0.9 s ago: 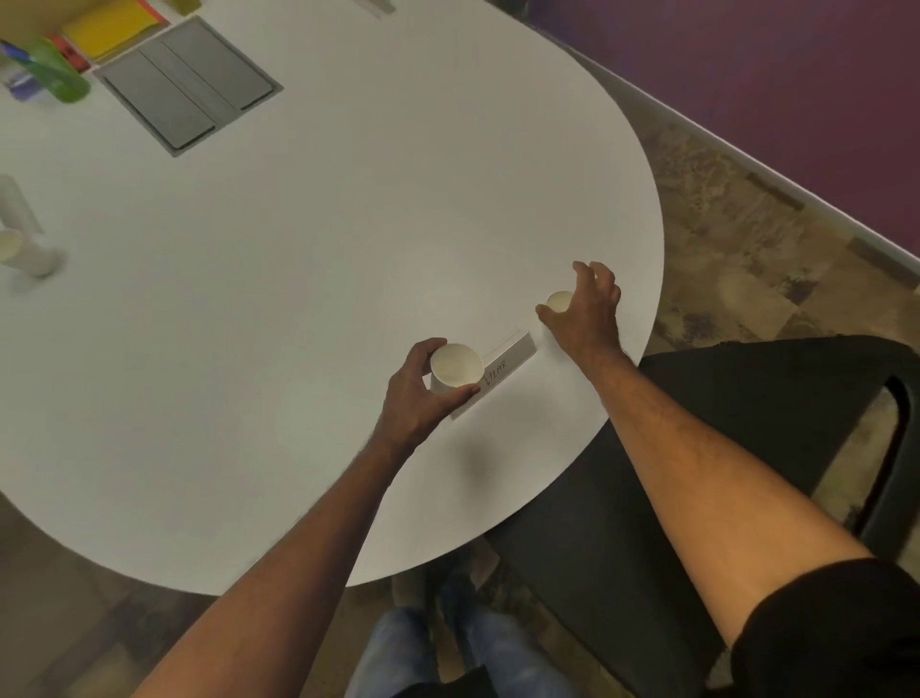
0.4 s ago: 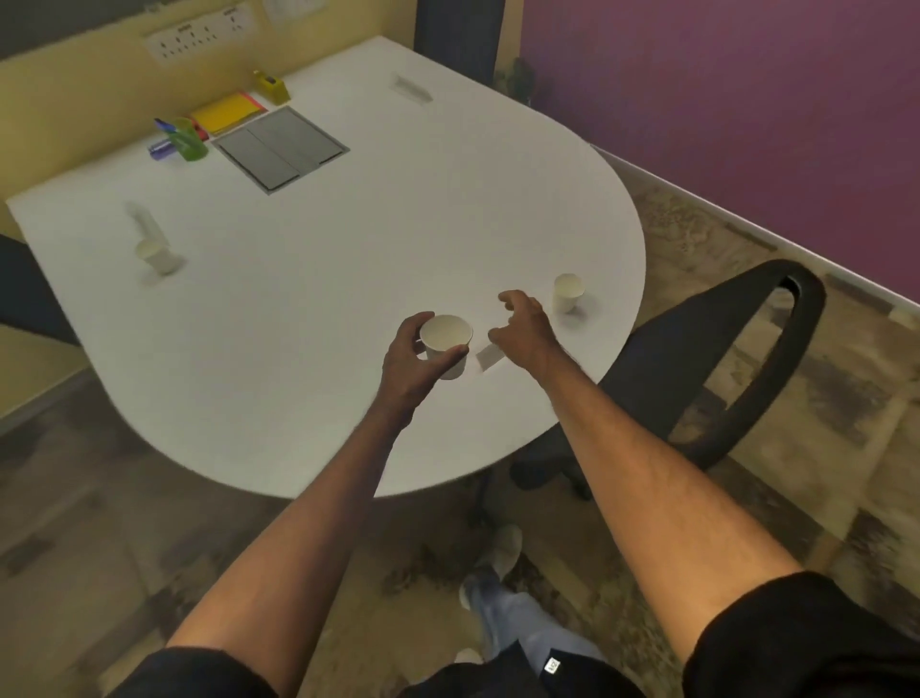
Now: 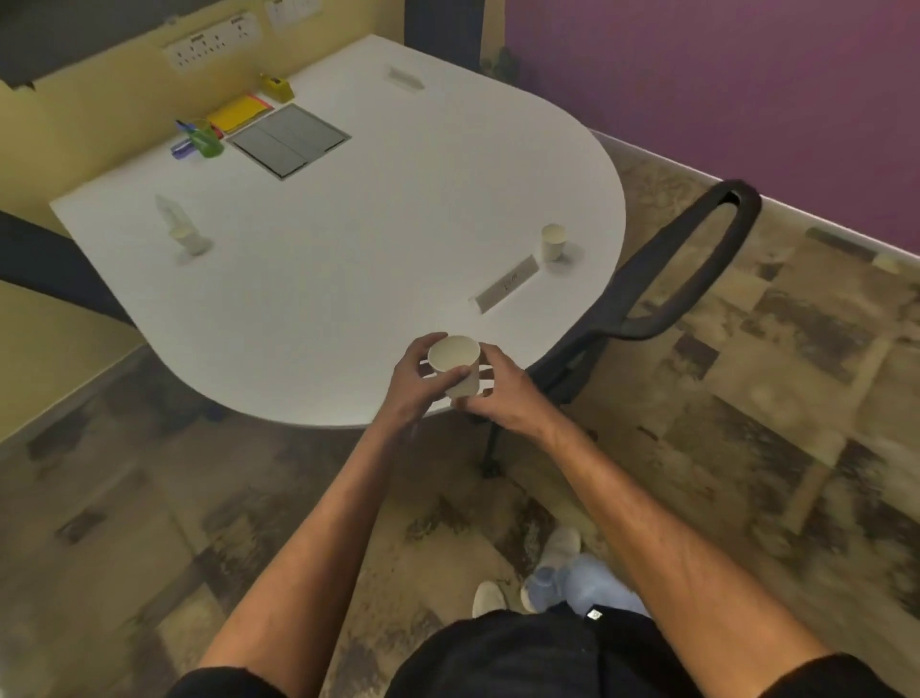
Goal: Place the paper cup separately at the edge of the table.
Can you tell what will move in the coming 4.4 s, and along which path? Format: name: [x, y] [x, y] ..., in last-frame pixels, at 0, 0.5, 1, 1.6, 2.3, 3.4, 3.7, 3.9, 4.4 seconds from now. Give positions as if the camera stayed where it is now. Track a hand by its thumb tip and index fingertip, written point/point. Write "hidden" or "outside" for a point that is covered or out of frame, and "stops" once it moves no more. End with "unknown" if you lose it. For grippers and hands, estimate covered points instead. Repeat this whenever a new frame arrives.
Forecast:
white paper cup: [454, 361] [686, 435] [871, 326] [820, 103] [646, 12] [455, 2] [421, 6] [402, 17] [378, 34]
left hand: [471, 369]/[447, 336] [702, 452]/[681, 412] [881, 337]/[855, 312] [826, 111]/[805, 102] [657, 7]/[632, 11] outside/[445, 5] outside/[415, 7] [413, 18]/[399, 26] [406, 62]/[393, 69]
right hand: [451, 401]/[468, 346] [676, 461]/[689, 419] [870, 343]/[868, 317] [821, 110]/[824, 95] [651, 18]/[639, 9] [462, 8]/[442, 1] [430, 13]/[410, 9] [411, 20]/[391, 15] [388, 39]/[370, 32]

